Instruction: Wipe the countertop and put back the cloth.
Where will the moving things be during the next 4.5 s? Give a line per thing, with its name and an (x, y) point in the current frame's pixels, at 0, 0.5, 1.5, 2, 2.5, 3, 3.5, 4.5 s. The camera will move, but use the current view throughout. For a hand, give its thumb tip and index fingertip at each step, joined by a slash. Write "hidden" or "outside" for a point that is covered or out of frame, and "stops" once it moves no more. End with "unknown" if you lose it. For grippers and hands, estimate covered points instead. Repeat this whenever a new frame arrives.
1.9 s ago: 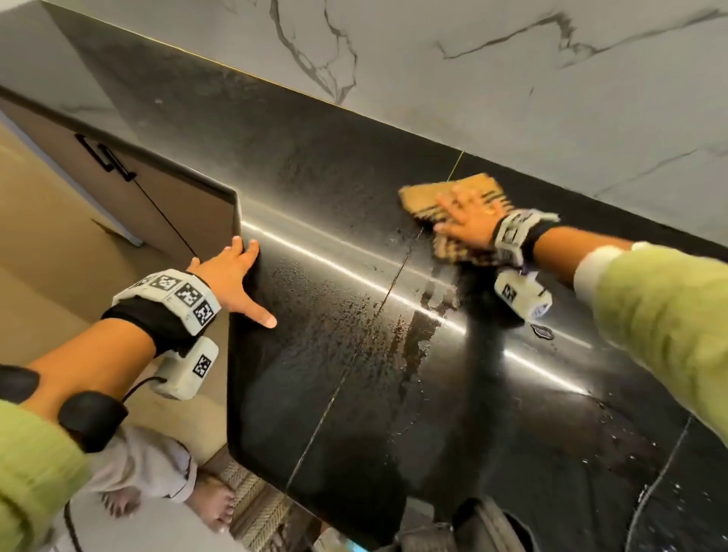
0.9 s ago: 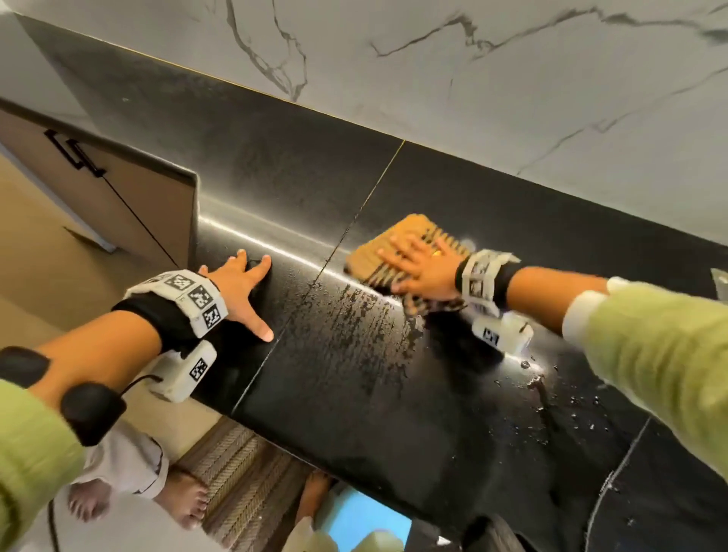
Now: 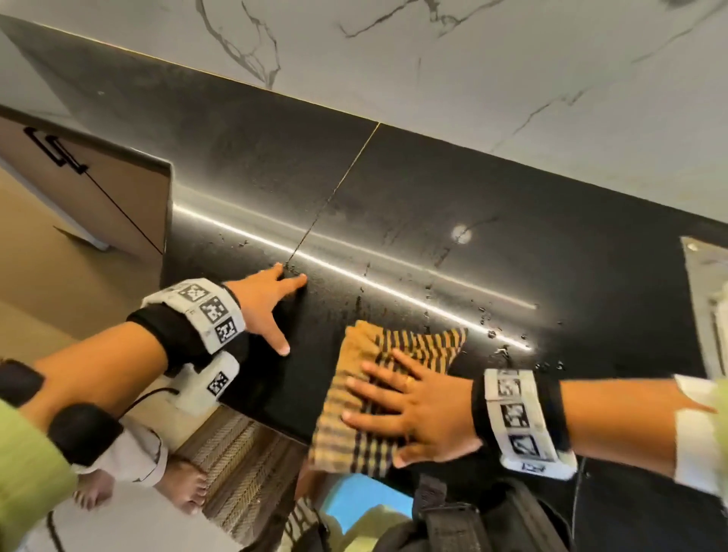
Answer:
yellow and black checked cloth: (375, 393) (532, 221) (514, 416) (596, 206) (516, 418) (613, 332) (605, 215) (629, 359)
left hand: (282, 349)/(299, 269) (350, 390)/(369, 292) (414, 452)/(436, 343) (416, 453)/(450, 341) (421, 456)/(454, 339) (460, 450)/(496, 332) (459, 440)/(500, 329) (462, 449)/(502, 333)
right hand: (389, 442)/(353, 398) (504, 229)/(519, 203) (522, 462)/(480, 419) (568, 215)/(580, 193) (527, 489)/(475, 442) (597, 372)/(574, 325) (589, 229)/(592, 200) (615, 374)/(604, 331)

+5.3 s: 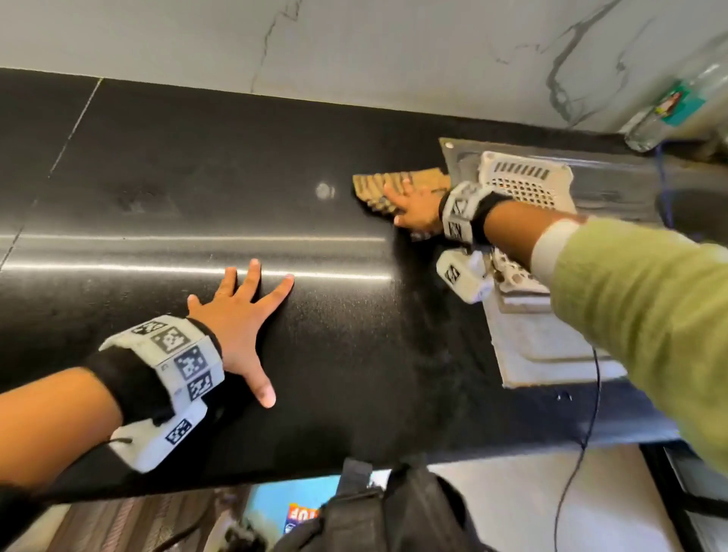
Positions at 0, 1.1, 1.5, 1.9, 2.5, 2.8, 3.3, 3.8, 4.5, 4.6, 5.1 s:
yellow and black checked cloth: (403, 196) (474, 376) (444, 254) (394, 205) (335, 199) (336, 260) (352, 210) (432, 229) (567, 245) (558, 252) (551, 265)
left hand: (270, 408)/(291, 276) (325, 332)/(339, 245) (407, 250)/(422, 234) (353, 142)/(324, 177) (323, 176)/(347, 163) (295, 223)/(294, 219) (293, 188)/(301, 143) (395, 198)/(392, 182) (524, 223)/(530, 206) (515, 229)/(526, 232) (529, 257)/(511, 243)
right hand: (397, 223)/(387, 190) (510, 356)/(474, 324) (496, 230)/(442, 205) (442, 180)/(428, 158) (382, 115)/(375, 106) (383, 202)/(372, 216) (419, 196)/(415, 142) (499, 236)/(502, 226) (617, 230)/(628, 224) (596, 235)/(608, 232) (586, 263)/(574, 242)

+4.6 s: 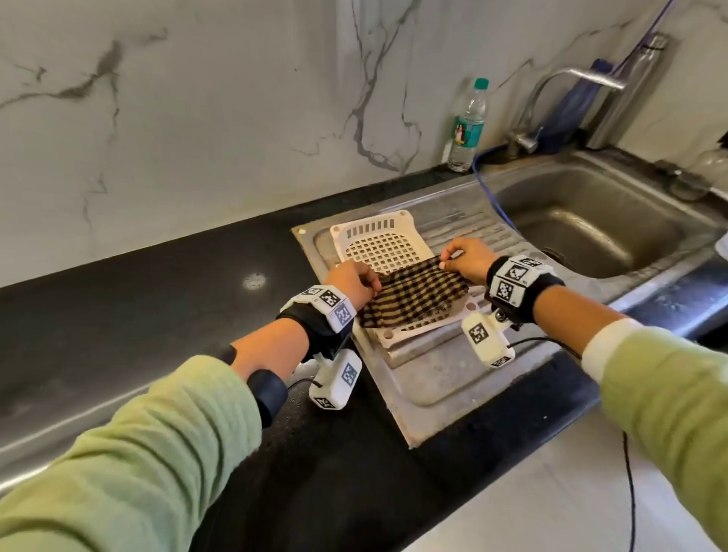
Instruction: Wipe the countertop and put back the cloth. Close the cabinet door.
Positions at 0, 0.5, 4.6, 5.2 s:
left hand: (368, 291)/(378, 290) (393, 308)/(379, 298) unknown
right hand: (439, 266)/(442, 262) (447, 288)/(432, 273) unknown

